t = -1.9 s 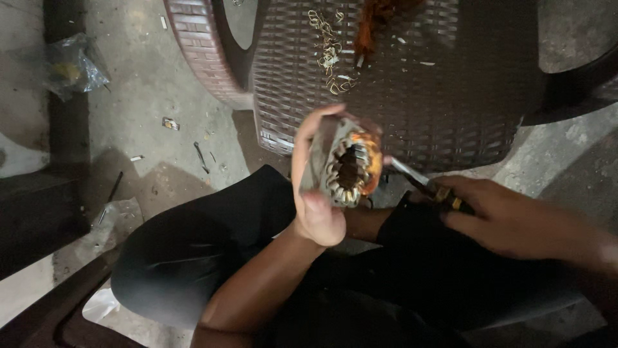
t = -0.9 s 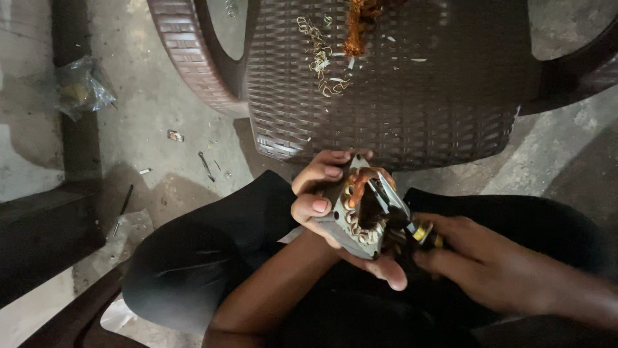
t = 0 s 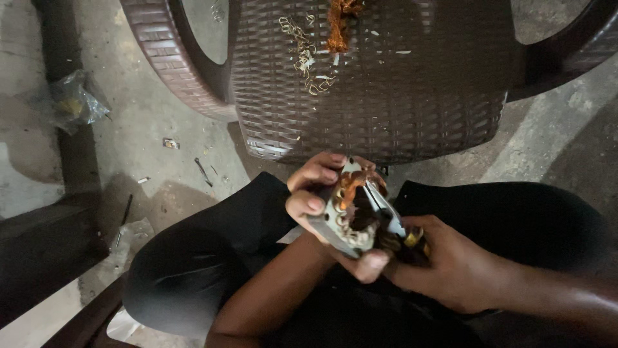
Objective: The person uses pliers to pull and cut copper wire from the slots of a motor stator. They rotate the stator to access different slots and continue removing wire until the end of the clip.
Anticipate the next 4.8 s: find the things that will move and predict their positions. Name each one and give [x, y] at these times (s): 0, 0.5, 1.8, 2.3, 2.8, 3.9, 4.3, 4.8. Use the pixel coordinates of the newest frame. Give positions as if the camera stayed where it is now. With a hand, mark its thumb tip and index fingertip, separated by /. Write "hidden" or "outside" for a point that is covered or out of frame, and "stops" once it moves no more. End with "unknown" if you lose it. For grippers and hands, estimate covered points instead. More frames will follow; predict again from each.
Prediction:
motor stator with copper windings: [349, 207] [348, 210] [363, 202] [365, 183] [388, 163] [335, 165] [363, 170] [367, 160]
long-nose pliers: [404, 233] [411, 229] [422, 225] [440, 193] [459, 145] hidden hidden hidden
left hand: [380, 252]/[316, 202] [370, 257]/[318, 197] [378, 244]/[331, 173] [364, 255]/[322, 149] [412, 255]/[341, 136] [366, 223]/[319, 97] [392, 227]/[346, 108] [405, 211]/[336, 102]
right hand: [389, 271]/[387, 243] [395, 266]/[404, 262] [428, 255]/[418, 227] [416, 220]/[419, 210] [438, 157]/[428, 147] [365, 175]/[353, 168] [364, 205]/[365, 156] [363, 182]/[371, 144]

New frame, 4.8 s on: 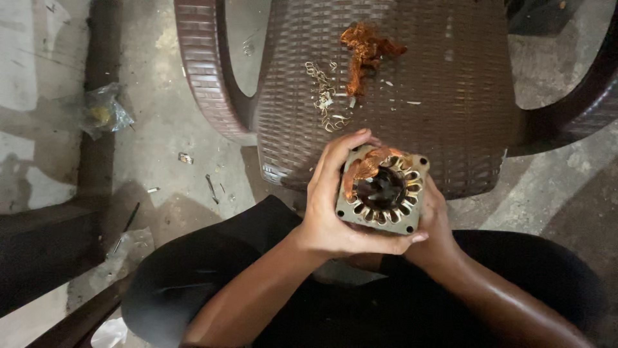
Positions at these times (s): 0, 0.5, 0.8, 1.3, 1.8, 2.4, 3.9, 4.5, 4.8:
motor stator with copper windings: [382, 189] [384, 186] [387, 188] [387, 174] [388, 199] [391, 217] [386, 193] [383, 187] [384, 184]
long-nose pliers: hidden [377, 195] [382, 190] [389, 177] [389, 188] hidden hidden hidden hidden
left hand: [412, 238]/[361, 138] [413, 227]/[364, 138] [409, 232]/[374, 138] [414, 222]/[363, 127] [417, 238]/[380, 143] [401, 267]/[389, 170] [417, 246]/[365, 153] [419, 236]/[362, 148] [418, 229]/[358, 146]
right hand: [373, 211]/[384, 178] [377, 223]/[375, 202] [385, 226]/[379, 213] [384, 218]/[371, 200] [367, 217]/[370, 185] [368, 200]/[371, 169] [374, 189]/[379, 158] [401, 168]/[399, 149] [383, 180]/[389, 156]

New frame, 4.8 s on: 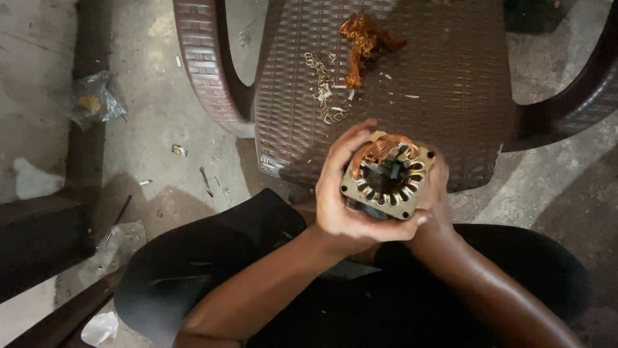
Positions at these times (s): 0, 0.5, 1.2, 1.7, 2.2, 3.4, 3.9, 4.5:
motor stator with copper windings: [387, 176] [382, 181] [365, 197] [366, 177] [362, 194] [363, 191] [357, 180] [361, 182]
left hand: [420, 221]/[362, 137] [415, 218]/[340, 149] [393, 226]/[336, 160] [359, 195]/[333, 128] [376, 210]/[342, 154] [393, 247]/[347, 150] [416, 245]/[328, 153] [409, 241]/[335, 159]
right hand: [382, 174]/[388, 149] [384, 173]/[383, 154] [363, 191]/[359, 172] [363, 184]/[366, 152] [363, 178]/[364, 158] [359, 166]/[356, 155] [357, 182]/[349, 175] [366, 166]/[357, 164]

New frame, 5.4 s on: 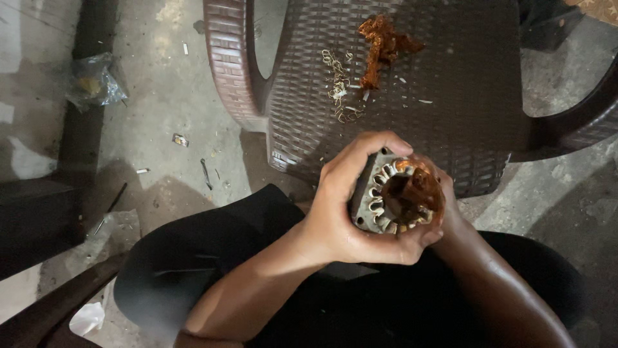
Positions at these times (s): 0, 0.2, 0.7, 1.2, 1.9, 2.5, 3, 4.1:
motor stator with copper windings: [396, 193] [396, 198] [388, 206] [385, 215] [404, 196] [424, 178] [407, 200] [417, 205]
left hand: [420, 242]/[402, 152] [418, 253]/[409, 159] [405, 260]/[414, 176] [399, 272]/[412, 189] [420, 277]/[399, 159] [434, 240]/[406, 119] [406, 251]/[426, 162] [429, 266]/[422, 160]
right hand: [414, 161]/[395, 160] [395, 174]/[389, 170] [382, 200]/[385, 181] [382, 215]/[384, 200] [384, 200]/[386, 177] [411, 209]/[404, 174] [412, 216]/[410, 205] [383, 179]/[401, 149]

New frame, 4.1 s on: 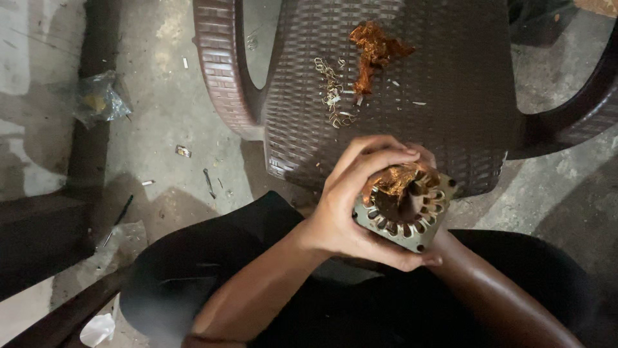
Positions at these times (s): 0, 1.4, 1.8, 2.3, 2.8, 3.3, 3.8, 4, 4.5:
motor stator with copper windings: [404, 205] [402, 252] [401, 247] [395, 236] [389, 211] [379, 190] [393, 207] [401, 210] [405, 200]
long-nose pliers: hidden hidden hidden hidden hidden [473, 195] [462, 239] [452, 240] [436, 236]
left hand: [420, 264]/[403, 161] [393, 316]/[426, 198] [401, 299]/[424, 196] [397, 291]/[420, 183] [398, 282]/[399, 161] [390, 246]/[383, 142] [395, 260]/[410, 163] [398, 261]/[422, 169] [399, 258]/[412, 173]
right hand: [375, 181]/[392, 150] [389, 194]/[404, 194] [396, 202]/[409, 196] [395, 198]/[395, 189] [366, 211]/[361, 187] [456, 221]/[447, 207] [469, 267]/[458, 258] [438, 262]/[431, 266] [431, 261]/[421, 271]

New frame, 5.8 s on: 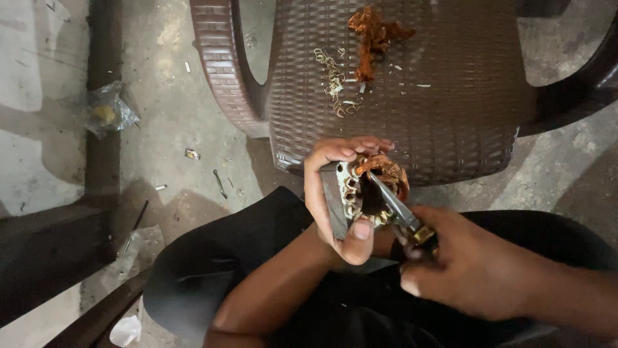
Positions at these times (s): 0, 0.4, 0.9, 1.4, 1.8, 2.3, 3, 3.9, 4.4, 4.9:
motor stator with copper windings: [361, 195] [362, 191] [353, 199] [357, 207] [361, 203] [353, 200] [336, 195] [349, 202] [359, 196] [358, 183]
long-nose pliers: [413, 229] [408, 234] [387, 246] [392, 251] [391, 249] [383, 249] [398, 257] [407, 244] [432, 249] [435, 218]
left hand: [366, 217]/[344, 148] [341, 220]/[342, 145] [319, 230]/[335, 154] [321, 241]/[345, 161] [323, 238]/[347, 161] [333, 242]/[330, 160] [323, 261]/[301, 167] [355, 272]/[327, 175] [357, 241]/[329, 169] [382, 273]/[316, 156]
right hand: [401, 279]/[395, 245] [398, 283]/[393, 262] [398, 285]/[392, 272] [390, 296]/[387, 280] [389, 290]/[390, 281] [384, 291]/[379, 275] [406, 289]/[375, 264] [422, 273]/[390, 276] [449, 271]/[426, 289] [422, 239]/[400, 222]

